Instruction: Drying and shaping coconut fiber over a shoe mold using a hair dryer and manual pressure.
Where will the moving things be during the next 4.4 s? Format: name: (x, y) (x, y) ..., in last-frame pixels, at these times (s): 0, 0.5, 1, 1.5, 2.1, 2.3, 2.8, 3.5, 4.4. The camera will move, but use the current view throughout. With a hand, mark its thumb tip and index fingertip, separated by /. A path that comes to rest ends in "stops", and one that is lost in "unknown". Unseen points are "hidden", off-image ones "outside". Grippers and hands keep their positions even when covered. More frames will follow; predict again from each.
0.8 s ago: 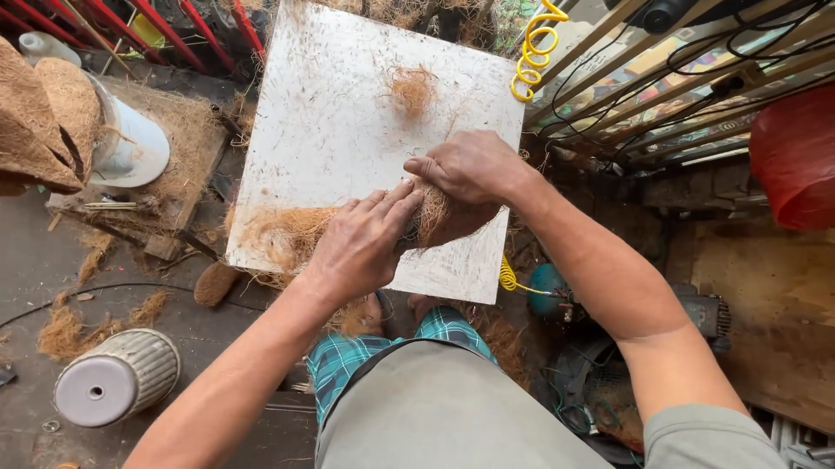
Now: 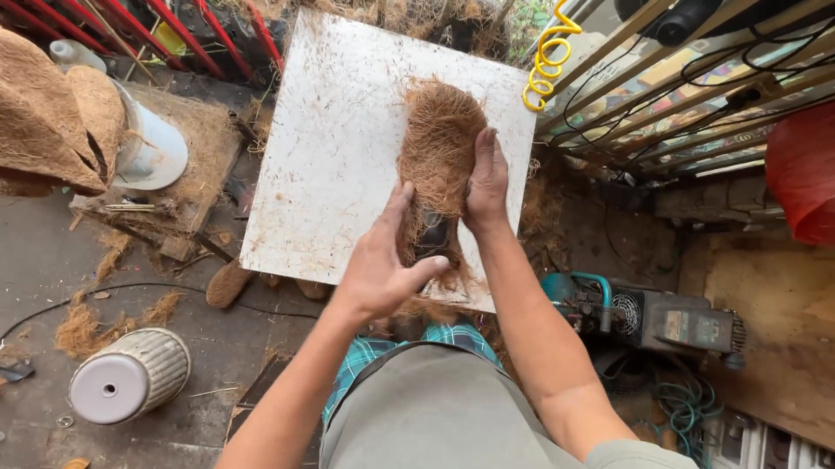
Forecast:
black shoe mold wrapped in coconut fiber: (436, 176) (418, 196) (409, 200) (403, 202) (393, 206) (391, 212) (384, 189) (414, 179) (409, 177)
left hand: (447, 259)/(407, 182) (341, 116)/(372, 121) (323, 137)/(404, 125) (315, 153)/(365, 138) (329, 166)/(358, 149) (346, 171)/(376, 163) (332, 135)/(339, 131) (445, 249)/(380, 185) (439, 252)/(379, 182)
right hand: (486, 125)/(463, 104) (481, 143)/(448, 124) (460, 135)/(428, 104) (449, 132)/(425, 121) (419, 122)/(384, 140) (399, 132)/(389, 93) (413, 147)/(422, 136) (450, 141)/(452, 156) (428, 191)/(440, 175)

